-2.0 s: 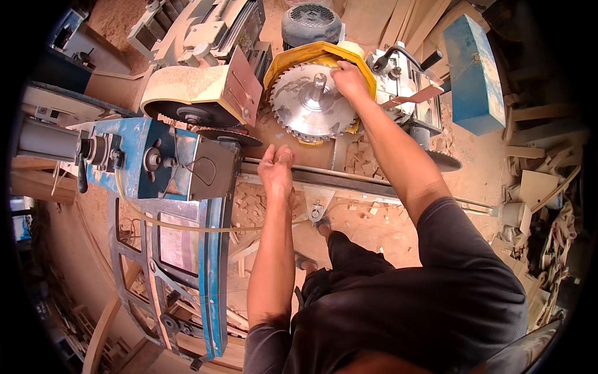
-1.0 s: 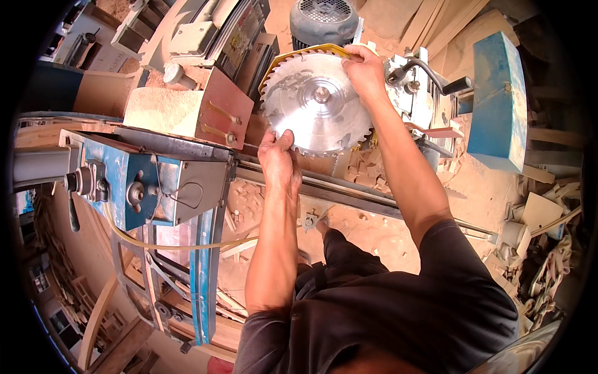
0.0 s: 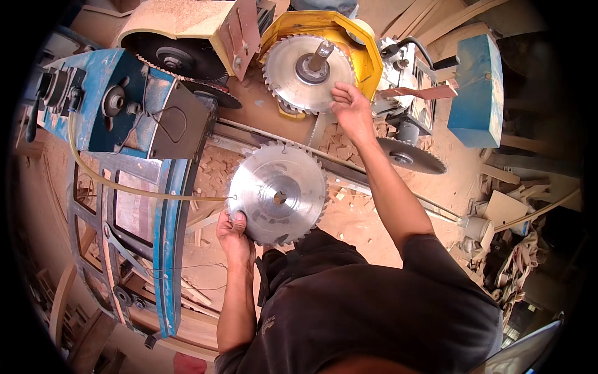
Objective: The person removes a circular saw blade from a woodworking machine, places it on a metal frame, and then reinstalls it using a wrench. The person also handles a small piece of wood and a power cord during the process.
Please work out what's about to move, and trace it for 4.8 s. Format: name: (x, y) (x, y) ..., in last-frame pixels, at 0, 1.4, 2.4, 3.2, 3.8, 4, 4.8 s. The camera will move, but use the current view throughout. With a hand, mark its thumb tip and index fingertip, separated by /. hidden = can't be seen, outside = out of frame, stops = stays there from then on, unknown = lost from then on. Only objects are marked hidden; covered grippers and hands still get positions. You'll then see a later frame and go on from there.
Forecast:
silver circular saw blade: (278, 194) (274, 189) (270, 196) (234, 244) (150, 224) (130, 203) (132, 183)
thin metal washer: (313, 67) (312, 66) (362, 103) (331, 179) (316, 186) (324, 182) (315, 153)
left hand: (241, 210)/(238, 202) (242, 208)/(240, 201) (236, 220)/(232, 208) (202, 274)/(197, 260) (142, 269)/(135, 259) (127, 246)/(122, 238) (128, 219)/(125, 211)
right hand: (332, 101)/(335, 85) (329, 66)/(325, 63) (372, 110)/(371, 102) (345, 181)/(347, 175) (328, 187)/(329, 180) (333, 184)/(333, 176) (323, 159)/(328, 149)

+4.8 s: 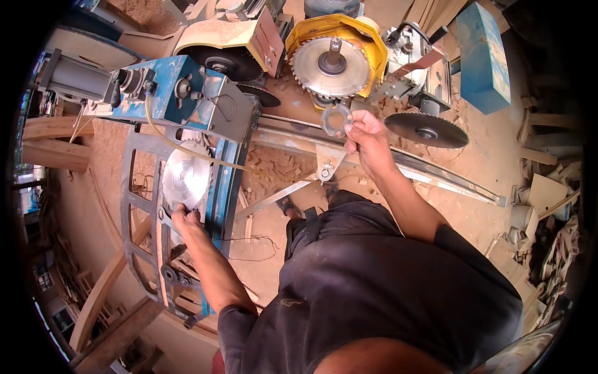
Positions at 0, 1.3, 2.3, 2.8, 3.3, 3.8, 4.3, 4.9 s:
thin metal washer: (336, 121) (186, 177) (188, 184) (188, 181) (191, 189) (196, 185) (202, 186) (236, 189)
left hand: (181, 205)/(179, 199) (196, 177)/(198, 167) (194, 192)/(199, 182) (192, 188)/(197, 178) (192, 195)/(196, 189) (197, 192)/(202, 187) (202, 193)/(206, 186) (229, 194)/(235, 189)
right hand: (345, 126)/(348, 118) (198, 170)/(189, 165) (201, 121)/(166, 105) (199, 122)/(164, 107) (194, 126)/(164, 112) (192, 126)/(163, 114) (193, 125)/(161, 113) (259, 188)/(259, 182)

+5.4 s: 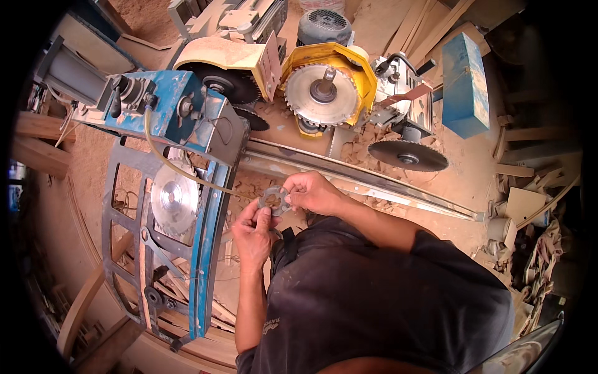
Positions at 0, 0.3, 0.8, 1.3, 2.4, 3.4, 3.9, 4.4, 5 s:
thin metal washer: (274, 201) (328, 97) (329, 76) (328, 81) hidden (322, 91) stops
left hand: (266, 209)/(264, 199) (262, 224)/(251, 217) (267, 236)/(257, 232) (274, 237)/(265, 231) (128, 183)/(123, 176) (88, 106)/(87, 96) (85, 105)/(86, 94) (81, 106)/(83, 99) (84, 108)/(87, 102)
right hand: (287, 198)/(282, 193) (337, 106)/(335, 106) (337, 81)/(334, 79) (339, 83)/(350, 72) (224, 100)/(210, 95) (156, 135)/(154, 118) stops

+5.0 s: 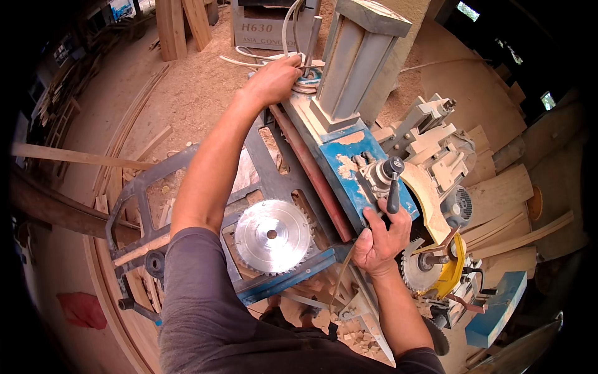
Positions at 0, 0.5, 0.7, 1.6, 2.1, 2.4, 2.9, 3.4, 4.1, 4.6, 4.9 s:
thin metal washer: (426, 261) (426, 261) (426, 261) (426, 261) (426, 261) (426, 261) (426, 261) (426, 255) (456, 250) hidden hidden
red and blue cardboard shim: (309, 65) (311, 61) (313, 55) (317, 71) (321, 90) (396, 287) (408, 314) (401, 321) (405, 302) (439, 264) (437, 254)
thick spacer ring with blue label: (423, 262) (423, 262) (423, 262) (423, 262) (423, 262) (423, 262) (423, 262) (423, 257) (452, 249) (442, 245) (439, 244)
left hand: (291, 79)/(296, 77) (296, 78)/(298, 76) (296, 72)/(300, 67) (274, 4)/outside (296, 110)/(258, 70) (376, 289)/(374, 259) (414, 274)/(418, 251) (417, 267)/(431, 238) (455, 258)/(457, 226) (452, 236)/(452, 238) (448, 235)/(451, 239)
right hand: (367, 229)/(369, 210) (367, 230)/(370, 211) (367, 230)/(369, 211) (367, 230)/(370, 210) (368, 227)/(374, 209) (398, 303)/(395, 287) (407, 322)/(403, 326) (401, 328)/(397, 331) (404, 310)/(400, 313) (435, 274)/(432, 274) (436, 263)/(435, 261)

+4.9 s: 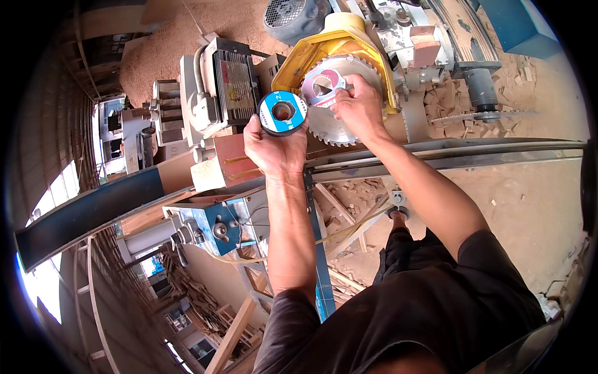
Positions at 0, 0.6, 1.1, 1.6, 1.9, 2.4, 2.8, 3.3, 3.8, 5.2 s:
silver circular saw blade: (272, 251) (272, 251) (272, 251) (272, 251) (272, 251) (272, 251) (272, 251) (272, 251) (272, 251) (305, 193)
thin metal washer: hidden hidden hidden (316, 91) (316, 91) (333, 97) (333, 97) (333, 97) (333, 97) hidden
red and blue cardboard shim: (322, 86) (339, 97) (339, 97) hidden hidden hidden hidden hidden hidden hidden
thick spacer ring with blue label: (282, 112) (306, 87) (314, 90) (338, 98) (338, 98) (338, 98) (338, 98) (338, 98) (338, 98) hidden
left hand: (255, 115)/(272, 93) (318, 93)/(295, 77) (332, 98)/(309, 72) (338, 105)/(309, 74) (334, 101)/(309, 73) (333, 111)/(302, 65) (342, 145)/(316, 125) (354, 266)/(340, 255) (340, 310)/(328, 306) (351, 308)/(346, 303)
right hand: (338, 90)/(340, 84) (357, 117)/(367, 97) (366, 157)/(362, 138) (369, 159)/(363, 146) (371, 164)/(365, 154) (376, 170)/(369, 162) (378, 164)/(373, 153) (354, 124)/(341, 101) (343, 208)/(333, 198) (349, 226)/(337, 194)

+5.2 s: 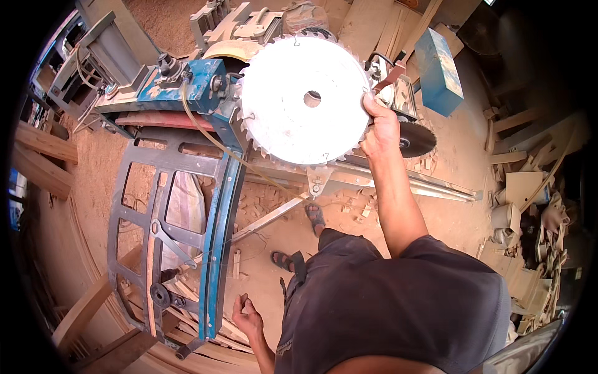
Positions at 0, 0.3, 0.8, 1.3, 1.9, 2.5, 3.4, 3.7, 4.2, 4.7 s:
silver circular saw blade: (306, 99) (332, 82) (318, 76) (318, 80) (319, 85) stops
left hand: (247, 301)/(240, 294) (246, 282)/(238, 274) (271, 304)/(267, 300) (264, 293)/(254, 289) (273, 303)/(269, 298) (273, 290)/(264, 284) (288, 291)/(280, 288) (253, 286)/(245, 283) (185, 289)/(165, 304) (164, 294)/(155, 298)
right hand: (364, 94)/(352, 88) (365, 87)/(364, 86) (336, 88)/(338, 88) (335, 92)/(339, 92) (337, 97)/(340, 96) (347, 117)/(342, 119) (331, 127)/(325, 125) (336, 155)/(331, 154) (313, 193)/(308, 191) (317, 216)/(313, 214)

